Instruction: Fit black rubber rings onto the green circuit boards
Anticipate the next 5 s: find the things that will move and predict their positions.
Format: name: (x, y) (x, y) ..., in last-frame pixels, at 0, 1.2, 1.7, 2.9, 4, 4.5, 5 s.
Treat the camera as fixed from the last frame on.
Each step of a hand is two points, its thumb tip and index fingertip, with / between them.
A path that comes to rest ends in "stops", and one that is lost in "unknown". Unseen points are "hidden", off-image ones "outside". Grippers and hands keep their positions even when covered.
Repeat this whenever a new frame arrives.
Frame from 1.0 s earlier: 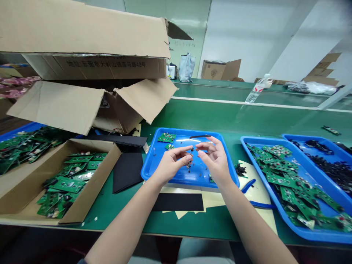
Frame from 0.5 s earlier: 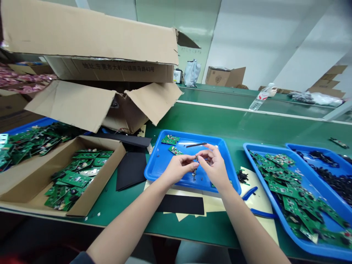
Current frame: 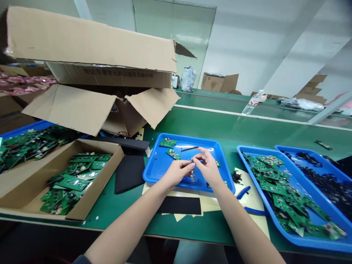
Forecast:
thin black stick tool: (190, 149) (283, 144) (282, 143) (195, 146) (193, 141) (191, 150) (196, 162)
green circuit board: (173, 154) (177, 151) (179, 154) (184, 158) (184, 161) (179, 156) (181, 161)
left hand: (200, 166)/(198, 169) (175, 154)/(170, 145) (175, 155)/(174, 147) (182, 160)/(190, 152) (188, 166)/(186, 156) (186, 158)/(185, 160) (194, 164)/(185, 167)
right hand: (194, 159)/(196, 151) (270, 148)/(277, 146) (263, 151)/(277, 144) (192, 157)/(196, 148) (191, 161)/(198, 147) (195, 159)/(196, 152) (195, 162)/(190, 163)

